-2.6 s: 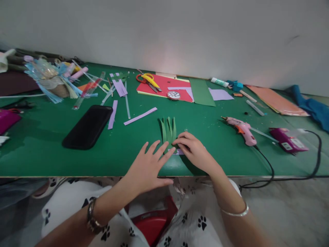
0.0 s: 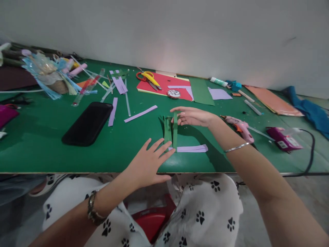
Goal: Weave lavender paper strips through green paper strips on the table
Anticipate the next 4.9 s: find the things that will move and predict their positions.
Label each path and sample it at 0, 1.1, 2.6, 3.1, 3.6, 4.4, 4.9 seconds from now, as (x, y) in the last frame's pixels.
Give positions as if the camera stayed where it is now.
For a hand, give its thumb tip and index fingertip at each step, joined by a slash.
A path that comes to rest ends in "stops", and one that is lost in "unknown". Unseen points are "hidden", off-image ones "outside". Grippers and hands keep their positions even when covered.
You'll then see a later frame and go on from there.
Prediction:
right hand: (177, 116)/(170, 114) (165, 122)/(168, 119) (172, 133)/(168, 121) (172, 127)/(172, 123) (174, 125)/(172, 124) (169, 122)/(173, 124) (172, 123)/(175, 124)

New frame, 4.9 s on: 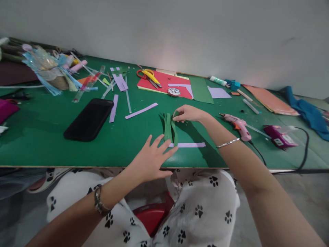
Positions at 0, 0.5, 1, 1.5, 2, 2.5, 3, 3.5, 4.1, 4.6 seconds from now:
lavender paper strip: (187, 145) (187, 143) (186, 144) (182, 145) (181, 146) stops
left hand: (173, 172)/(178, 148) (173, 172)/(177, 148) (171, 161)/(170, 140) (166, 148)/(166, 139) (169, 146)/(167, 140) (167, 145)/(166, 140) (165, 144)/(165, 143) stops
right hand: (173, 121)/(175, 121) (171, 114)/(171, 114) (179, 148)/(176, 140) (175, 148)/(173, 144) (172, 147)/(171, 144) (176, 147)/(173, 145) (168, 147)/(169, 141) (168, 144)/(169, 139) (173, 145)/(172, 143) (173, 145)/(170, 146)

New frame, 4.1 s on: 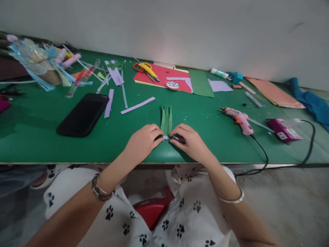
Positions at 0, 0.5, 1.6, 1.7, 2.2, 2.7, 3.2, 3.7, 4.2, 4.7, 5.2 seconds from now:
long folded lavender paper strip: (138, 105) (138, 105) (134, 107) (133, 107) (147, 103) (205, 82) (174, 105) (151, 105) (136, 105) (136, 102) (136, 107)
left hand: (162, 139)/(162, 137) (162, 138)/(162, 138) (158, 137)/(161, 132) (157, 137)/(161, 129) (157, 138)/(161, 127) (158, 138)/(160, 124) (167, 126)/(176, 110) (148, 112)/(145, 122) (132, 104)/(131, 114) (131, 103)/(127, 114) (131, 108)/(131, 115)
right hand: (170, 140)/(170, 138) (170, 140)/(168, 141) (148, 104)/(144, 102) (148, 104)/(147, 104) (157, 88)/(154, 88) (212, 72)/(206, 80) (169, 103)/(169, 104) (172, 112)/(171, 110) (179, 112)/(176, 111) (176, 115)/(171, 108) (174, 112)/(159, 110)

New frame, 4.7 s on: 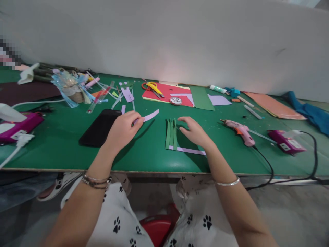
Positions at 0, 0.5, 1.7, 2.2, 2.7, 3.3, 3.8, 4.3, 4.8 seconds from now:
long folded lavender paper strip: (148, 118) (147, 122) (152, 123) (153, 130) (158, 134) (145, 125) (149, 129) (150, 132) (147, 133)
left hand: (143, 118)/(139, 127) (143, 122)/(141, 127) (142, 120)/(142, 126) (143, 124)/(144, 128) (150, 127)/(149, 134) (133, 120)/(133, 125) (141, 124)/(141, 128) (140, 133)/(140, 132) (141, 124)/(140, 128)
right hand: (180, 128)/(176, 121) (178, 125)/(165, 123) (174, 133)/(173, 135) stops

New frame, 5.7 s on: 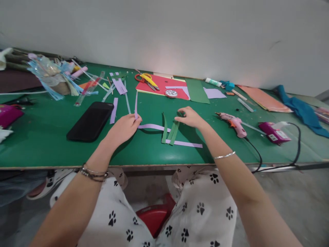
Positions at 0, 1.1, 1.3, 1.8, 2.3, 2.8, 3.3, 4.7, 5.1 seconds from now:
long folded lavender paper strip: (143, 126) (144, 123) (144, 123) (144, 125) (142, 123) (141, 125) (136, 124) (155, 126) (139, 111)
left hand: (141, 118)/(141, 125) (140, 117)/(140, 125) (140, 118)/(141, 125) (144, 124)/(142, 127) (140, 120)/(138, 124) (135, 116)/(139, 121) (120, 112)/(113, 107) (160, 128)/(156, 126) (159, 129)/(158, 127)
right hand: (175, 119)/(176, 114) (169, 116)/(166, 114) (168, 115)/(165, 114) (169, 118)/(164, 112) (172, 117)/(169, 117) (172, 117)/(169, 118) (172, 117)/(169, 117) (171, 117)/(168, 113) (169, 120)/(169, 114)

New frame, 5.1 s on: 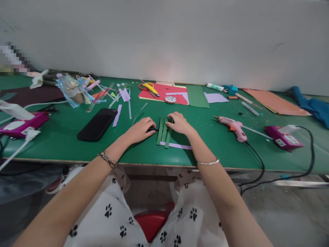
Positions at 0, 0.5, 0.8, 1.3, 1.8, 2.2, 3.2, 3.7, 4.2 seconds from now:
long folded lavender paper strip: (137, 115) (133, 122) (133, 124) (133, 124) (134, 125) (134, 124) (133, 124) (132, 124) (131, 125)
left hand: (155, 131)/(155, 130) (154, 130)/(156, 128) (154, 130)/(156, 128) (156, 131)/(155, 131) (156, 131)/(156, 130) (158, 130)/(156, 132) (155, 127)/(154, 130) (153, 124)/(152, 128) (152, 123)/(151, 127)
right hand: (166, 123)/(166, 118) (165, 124)/(165, 120) (166, 123)/(164, 119) (167, 122)/(165, 118) (167, 122)/(165, 119) (167, 122)/(164, 120) (166, 125)/(160, 125) (167, 124)/(162, 126) (170, 124)/(163, 124)

